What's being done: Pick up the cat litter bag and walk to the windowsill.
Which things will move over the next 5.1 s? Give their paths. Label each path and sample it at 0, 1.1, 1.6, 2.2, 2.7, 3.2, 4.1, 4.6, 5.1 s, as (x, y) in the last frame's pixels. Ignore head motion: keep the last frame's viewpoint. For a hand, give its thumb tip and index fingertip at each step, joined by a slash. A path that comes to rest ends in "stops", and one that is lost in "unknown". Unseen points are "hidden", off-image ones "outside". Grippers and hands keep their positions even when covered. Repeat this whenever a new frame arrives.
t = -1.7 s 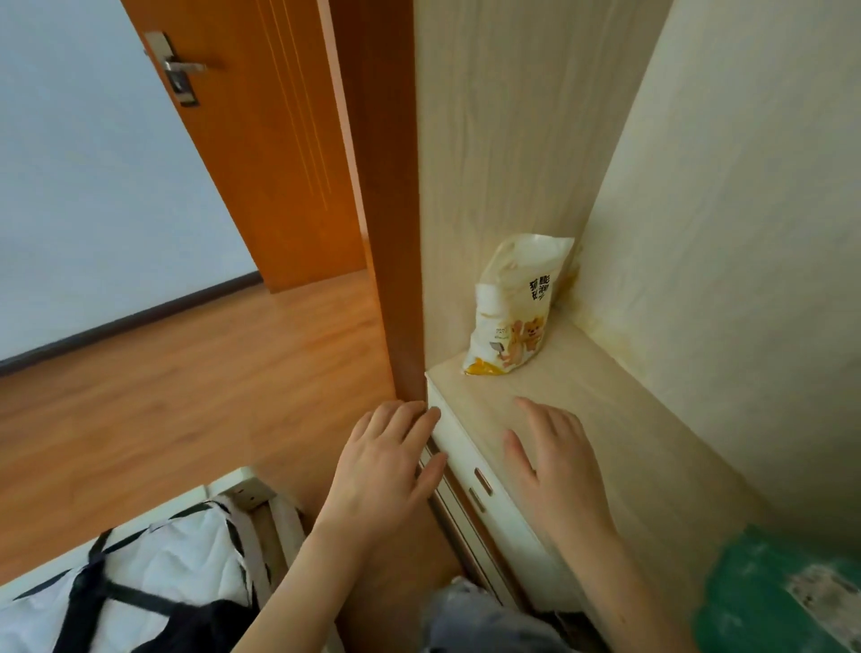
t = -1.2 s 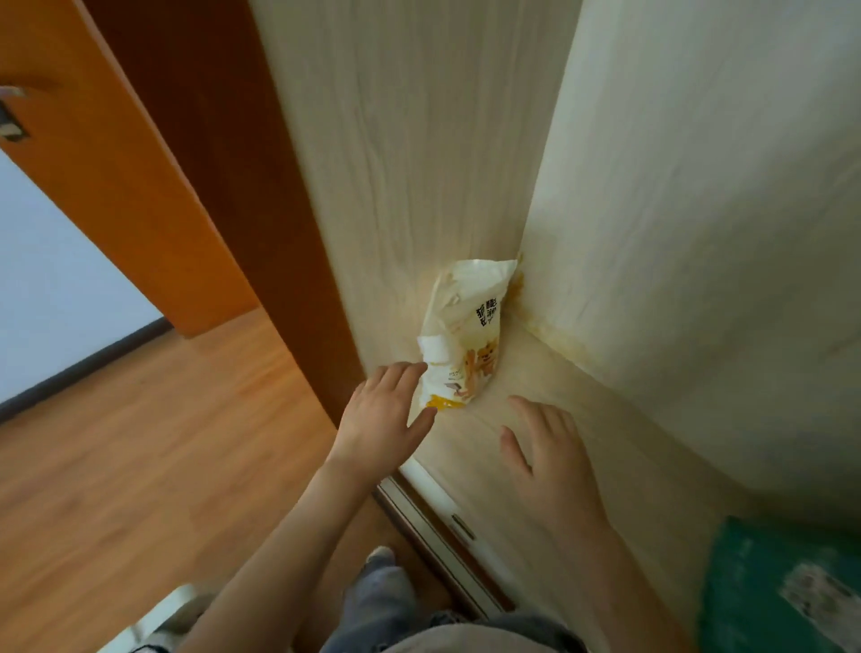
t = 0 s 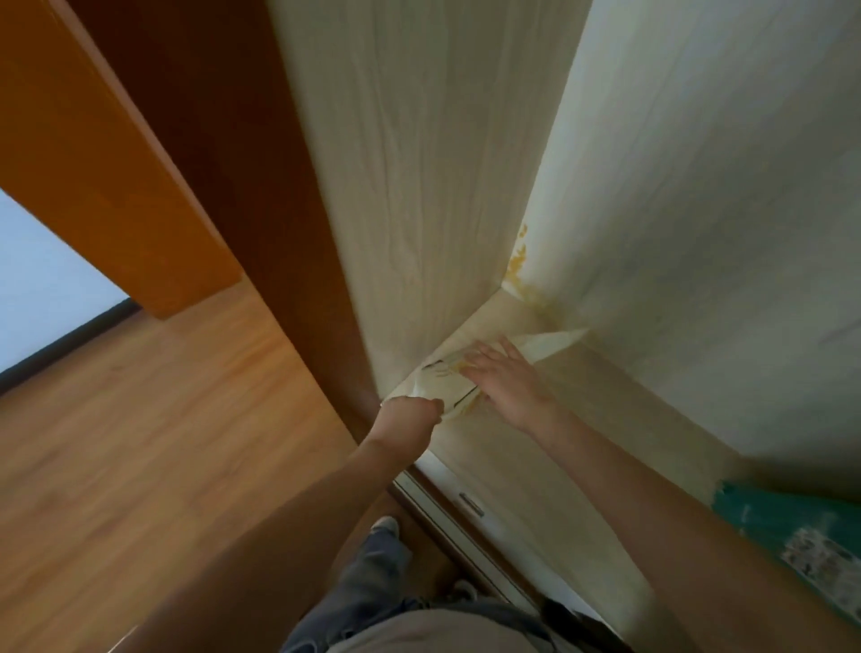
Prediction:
cream and yellow cat litter bag: (455, 380) (460, 412) (467, 407) (462, 407) (466, 410) (470, 449) (360, 518) (178, 480) outside
left hand: (430, 412)/(433, 406) (385, 420)/(391, 416) (451, 437)/(451, 409) (442, 418)/(438, 413) (427, 432)/(448, 384) (431, 469)/(448, 440) (275, 573)/(285, 537) outside outside
right hand: (486, 389)/(459, 365) (515, 416)/(521, 420) (512, 405)/(503, 395) (488, 434)/(482, 413) (498, 420)/(479, 376) (516, 513)/(504, 453) (375, 509)/(366, 496) (109, 445)/(99, 429) outside

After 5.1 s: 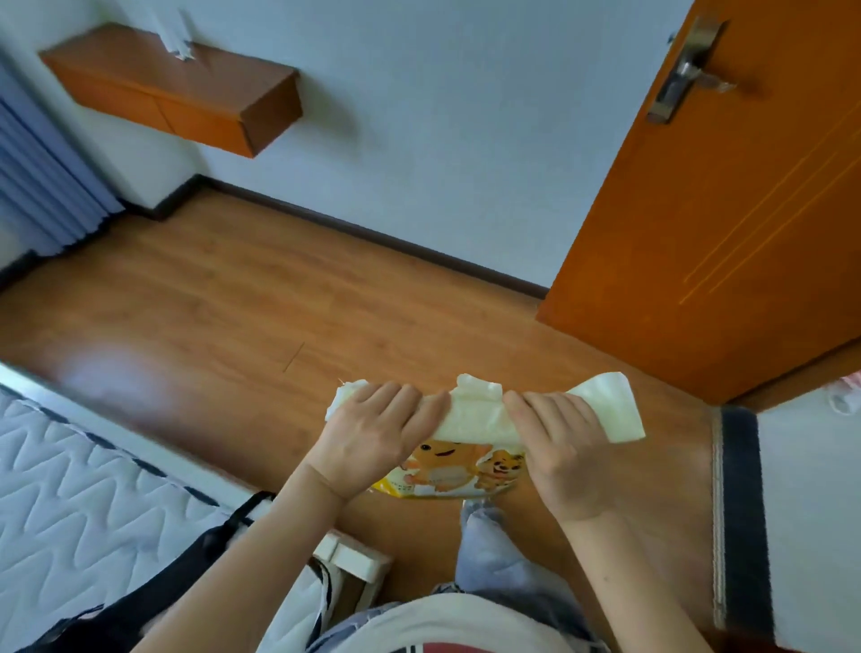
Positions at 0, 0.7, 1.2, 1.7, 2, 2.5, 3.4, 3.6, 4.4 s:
cream and yellow cat litter bag: (464, 439) (357, 237) (184, 170) (30, 138) outside outside outside outside outside
left hand: (428, 395)/(437, 389) (309, 243)/(320, 205) (135, 179)/(136, 146) outside outside outside outside outside outside
right hand: (524, 406)/(513, 393) (369, 194)/(366, 194) (198, 153)/(191, 127) (50, 126)/(28, 101) outside outside outside outside outside

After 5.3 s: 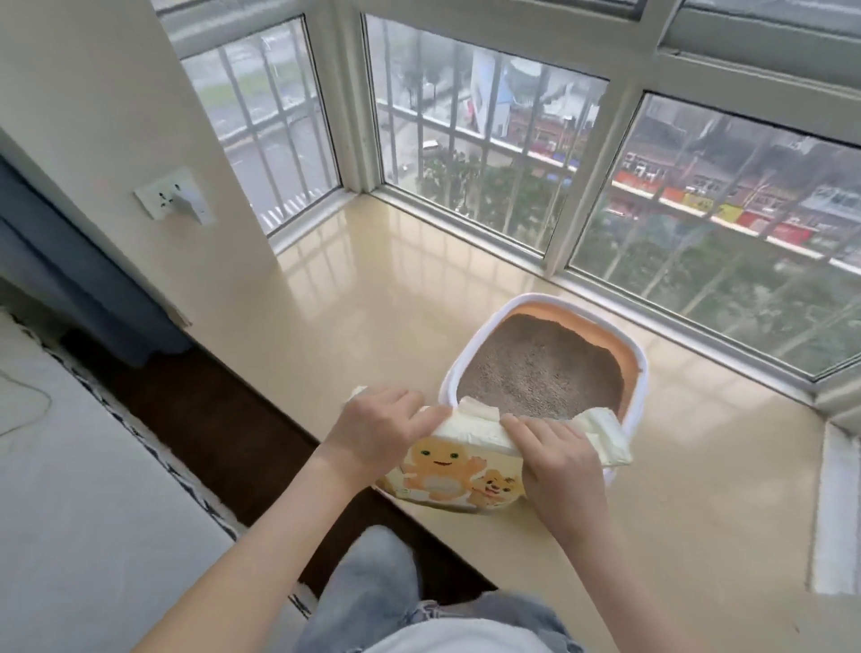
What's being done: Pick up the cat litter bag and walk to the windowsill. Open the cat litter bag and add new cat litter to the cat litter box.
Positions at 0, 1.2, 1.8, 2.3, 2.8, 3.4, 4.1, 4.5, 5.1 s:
cream and yellow cat litter bag: (460, 458) (353, 331) (354, 324) (348, 317) (340, 323) (332, 319) (344, 298) (357, 300) (339, 298)
left hand: (384, 421)/(429, 421) (320, 304)/(355, 302) (352, 326)/(368, 286) (340, 269)/(346, 273) (351, 283)/(352, 288) (362, 268)/(357, 270) (361, 217)/(371, 222) (372, 238)/(380, 222) (318, 299)/(309, 300)
right hand: (551, 445)/(513, 422) (401, 349)/(388, 325) (368, 329)/(388, 277) (404, 281)/(392, 284) (381, 286)/(382, 265) (366, 316)/(379, 296) (428, 284)/(415, 285) (424, 288)/(427, 291) (333, 286)/(339, 249)

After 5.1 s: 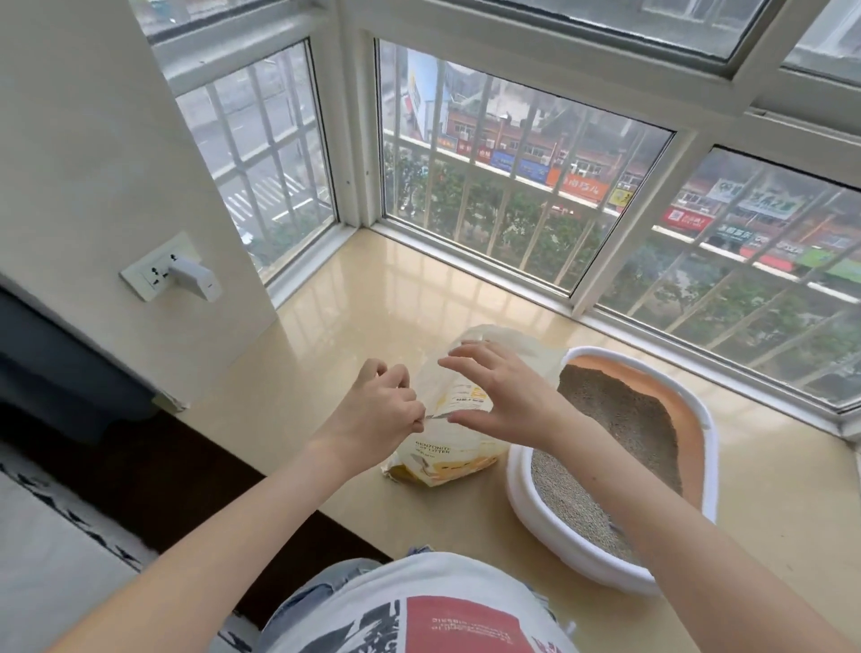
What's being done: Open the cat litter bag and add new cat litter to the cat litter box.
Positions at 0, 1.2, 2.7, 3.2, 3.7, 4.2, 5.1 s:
cream and yellow cat litter bag: (451, 424) (493, 399) (557, 428) (564, 422) (585, 416) (607, 422) (618, 410)
left hand: (415, 422)/(409, 428) (447, 404)/(451, 410) (505, 443)/(508, 428) (467, 414)/(475, 419) (496, 371)/(501, 374) (523, 355)/(526, 360) (549, 331)/(554, 342)
right hand: (447, 415)/(441, 360) (543, 338)/(533, 342) (578, 407)/(568, 412) (609, 400)/(592, 403) (640, 399)/(611, 405) (653, 406)/(632, 411) (660, 391)/(642, 398)

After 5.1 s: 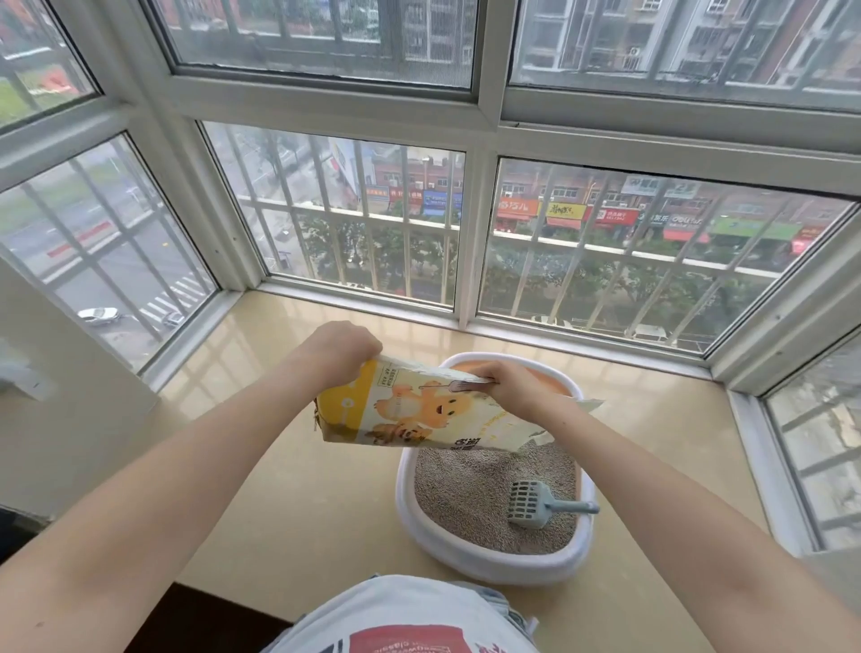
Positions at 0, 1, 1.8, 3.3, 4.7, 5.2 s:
cream and yellow cat litter bag: (433, 408) (427, 409) (409, 431) (400, 450) (373, 452) (319, 446)
left hand: (352, 350)/(358, 359) (350, 342)/(354, 352) (318, 407)/(317, 410) (407, 396)/(399, 415) (368, 374)/(377, 378) (264, 371)/(272, 376)
right hand: (470, 380)/(458, 391) (459, 378)/(453, 389) (448, 392)/(438, 402) (418, 381)/(420, 385) (450, 413)/(446, 403) (375, 381)/(375, 390)

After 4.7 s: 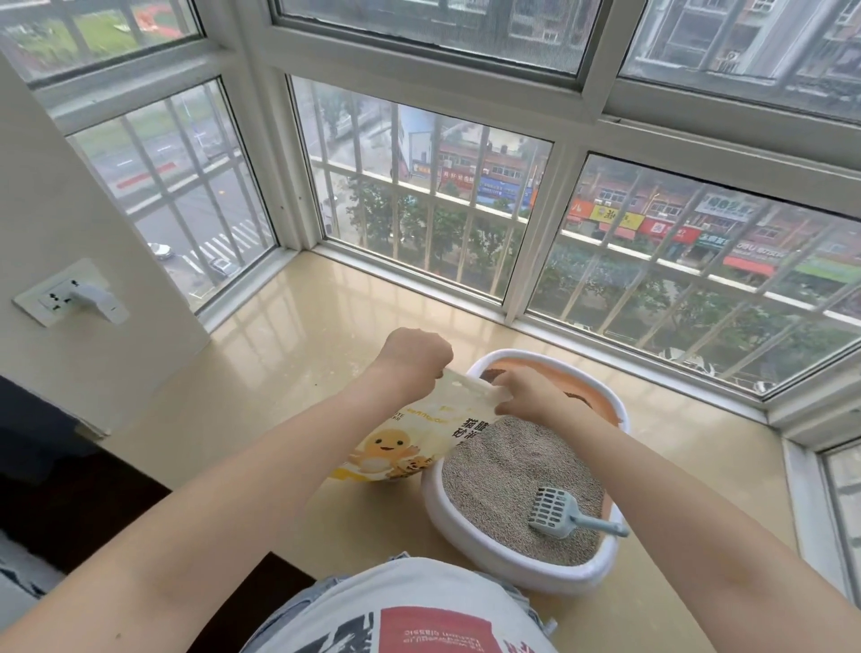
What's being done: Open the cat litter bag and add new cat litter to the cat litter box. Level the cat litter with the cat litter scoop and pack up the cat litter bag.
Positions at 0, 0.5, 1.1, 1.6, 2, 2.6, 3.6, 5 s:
cream and yellow cat litter bag: (410, 431) (359, 415) (360, 402) (362, 402) (366, 406) (366, 390) stops
light blue slotted litter scoop: (568, 516) (568, 516) (568, 516) (568, 516) (568, 516) (564, 517) (565, 419) (527, 501)
left hand: (426, 356)/(432, 361) (327, 334)/(333, 340) (307, 333)/(312, 339) (333, 345)/(339, 344) (393, 363)/(404, 344) (508, 463)/(516, 448) (496, 455)/(502, 445) (488, 464)/(497, 458)
right hand: (497, 409)/(494, 398) (431, 363)/(428, 372) (404, 357)/(398, 367) (406, 366)/(413, 375) (437, 384)/(444, 357) (595, 493)/(586, 483) (588, 423)/(579, 411) (540, 507)/(551, 476)

